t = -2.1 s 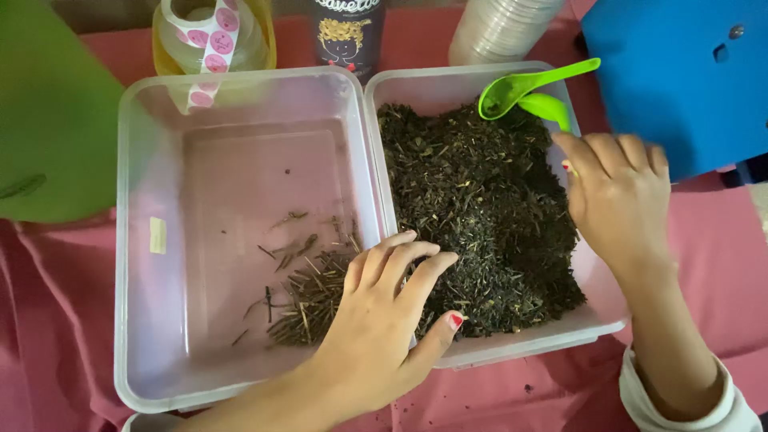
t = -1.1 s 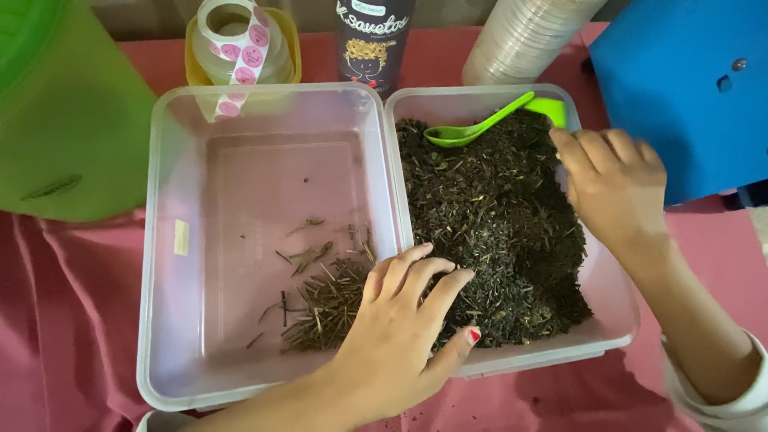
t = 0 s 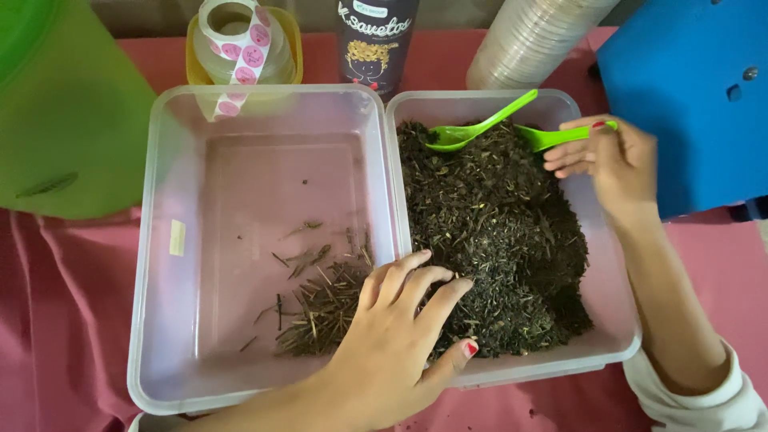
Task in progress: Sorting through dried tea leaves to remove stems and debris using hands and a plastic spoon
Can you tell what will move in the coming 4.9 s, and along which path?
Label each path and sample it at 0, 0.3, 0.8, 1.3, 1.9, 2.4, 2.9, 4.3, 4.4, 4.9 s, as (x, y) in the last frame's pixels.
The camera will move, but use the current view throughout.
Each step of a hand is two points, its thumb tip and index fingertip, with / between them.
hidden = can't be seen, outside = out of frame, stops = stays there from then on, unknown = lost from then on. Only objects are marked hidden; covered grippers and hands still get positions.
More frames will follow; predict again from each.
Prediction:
green plastic spoon: (557, 138) (573, 149) (554, 244) (550, 250) (553, 273) (525, 295) stops
left hand: (470, 342)/(468, 283) (469, 343)/(469, 282) (461, 334)/(469, 282) (460, 328)/(468, 286) (456, 320)/(474, 284) (447, 298)/(469, 281) (474, 307)/(478, 297) (466, 299)/(466, 299) (467, 298)/(464, 297) (467, 300)/(474, 296)
right hand: (597, 129)/(563, 131) (629, 134)/(585, 141) (622, 215)/(575, 231) (624, 222)/(575, 236) (617, 237)/(571, 259) (578, 258)/(536, 283) stops

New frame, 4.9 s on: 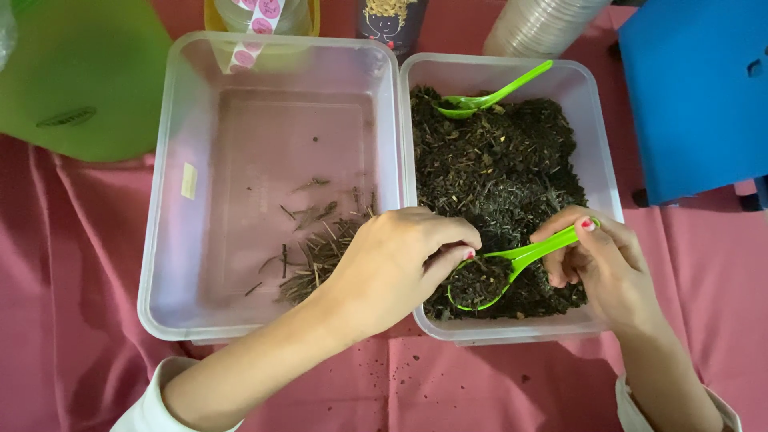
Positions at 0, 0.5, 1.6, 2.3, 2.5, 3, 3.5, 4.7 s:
green plastic spoon: (522, 256) (524, 256) (539, 250) (544, 249) (544, 248) (544, 247) stops
left hand: (469, 252)/(476, 249) (334, 244)/(340, 259) (455, 275)/(476, 232) (458, 262)/(468, 255) (458, 259)/(470, 258) (456, 262)/(472, 259) (420, 253)/(440, 255) (451, 288)/(464, 294)
right hand: (578, 221)/(539, 244) (585, 224)/(546, 241) (606, 210)/(561, 235) (612, 208)/(563, 236) (611, 208)/(567, 235) (612, 207)/(563, 233) (613, 207)/(562, 233) (615, 203)/(568, 228)

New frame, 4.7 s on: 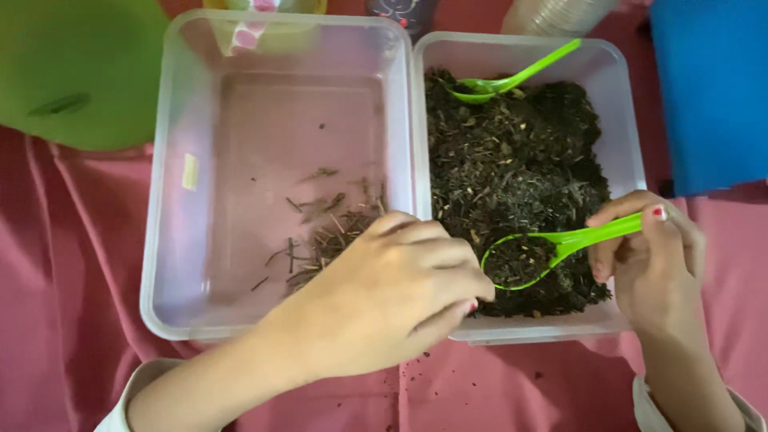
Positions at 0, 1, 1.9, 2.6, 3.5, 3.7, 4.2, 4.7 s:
green plastic spoon: (566, 242) (574, 240) (578, 241) (574, 246) (569, 249) (568, 250) (557, 244) (545, 254)
left hand: (469, 296)/(482, 303) (509, 310)/(528, 263) (495, 284)/(513, 257) (486, 272)/(484, 268) (480, 271)/(481, 274) (483, 274)/(479, 283) (496, 269)/(507, 242) (500, 270)/(496, 255)
right hand: (647, 203)/(592, 228) (657, 203)/(598, 233) (669, 200)/(603, 229) (663, 203)/(597, 232) (658, 202)/(594, 235) (661, 203)/(592, 232) (642, 209)/(597, 233) (630, 253)/(592, 251)

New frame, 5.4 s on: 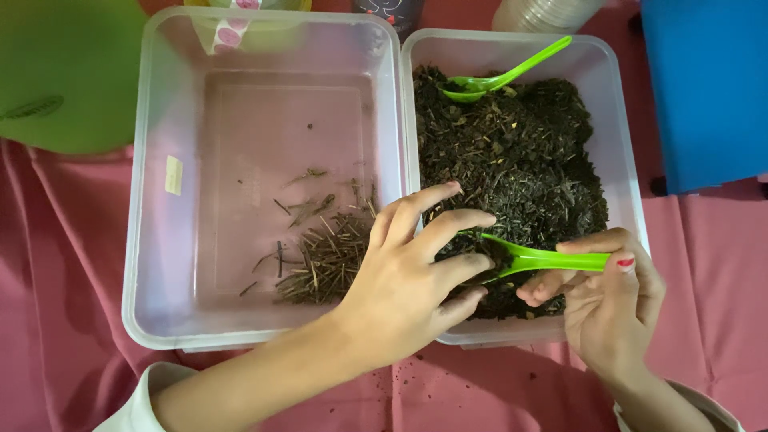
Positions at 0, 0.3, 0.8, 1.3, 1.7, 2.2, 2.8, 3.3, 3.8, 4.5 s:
left hand: (481, 284)/(481, 271) (481, 281)/(486, 272) (488, 280)/(491, 271) (489, 280)/(485, 277) (486, 261)/(485, 255) (380, 251)/(376, 258) (450, 270)/(474, 238) (476, 269)/(484, 272) (470, 262)/(473, 272) (480, 251)/(492, 254)
right hand: (612, 250)/(561, 249) (618, 247)/(565, 248) (616, 245)/(565, 249) (616, 247)/(564, 250) (618, 247)/(564, 249) (615, 245)/(566, 265) (615, 244)/(560, 250) (606, 244)/(547, 255) (602, 243)/(541, 252) (601, 237)/(541, 248)

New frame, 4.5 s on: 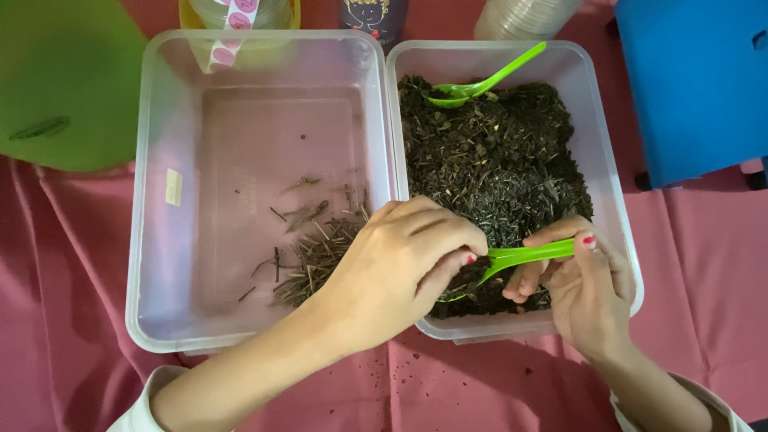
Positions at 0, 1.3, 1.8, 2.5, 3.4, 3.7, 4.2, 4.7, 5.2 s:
green plastic spoon: (504, 258) (513, 255) (514, 258) (611, 219) (631, 167) (612, 175) (597, 221) (625, 172) (594, 178)
left hand: (465, 249)/(476, 251) (438, 289)/(456, 264) (453, 278)/(465, 265) (473, 286)/(476, 232) (471, 301)/(474, 234) stops
right hand: (582, 233)/(527, 246) (591, 229)/(540, 241) (594, 234)/(540, 248) (625, 277)/(631, 286) (652, 227)/(632, 201) (654, 218)/(622, 196) (667, 226)/(609, 231) (627, 222)/(632, 210) (643, 178)/(611, 190)

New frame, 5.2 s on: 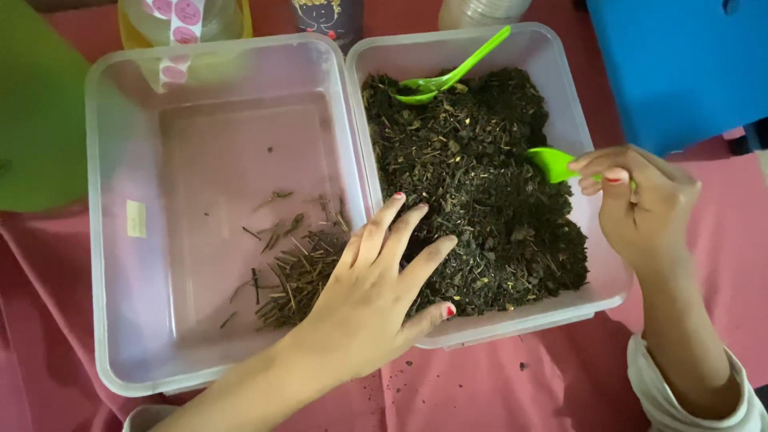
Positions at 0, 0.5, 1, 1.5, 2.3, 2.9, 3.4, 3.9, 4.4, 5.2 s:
green plastic spoon: (568, 168) (574, 194) (576, 132) (566, 135) (547, 205) (575, 168) (563, 179) (502, 134) (511, 178) (542, 210)
left hand: (452, 306)/(451, 240) (452, 309)/(452, 241) (453, 308)/(453, 243) (448, 308)/(450, 242) (453, 308)/(451, 246) (454, 308)/(451, 244) (453, 312)/(451, 243) (454, 311)/(450, 249) (457, 313)/(454, 252) (450, 303)/(457, 256)
right hand: (616, 166)/(587, 178) (652, 135)/(603, 177) (596, 169)/(571, 166) (609, 161)/(574, 154) (603, 163)/(554, 196) (661, 162)/(606, 164) (607, 252)/(582, 218) (551, 141)/(521, 154) (558, 139)/(525, 166) (627, 168)/(578, 193)

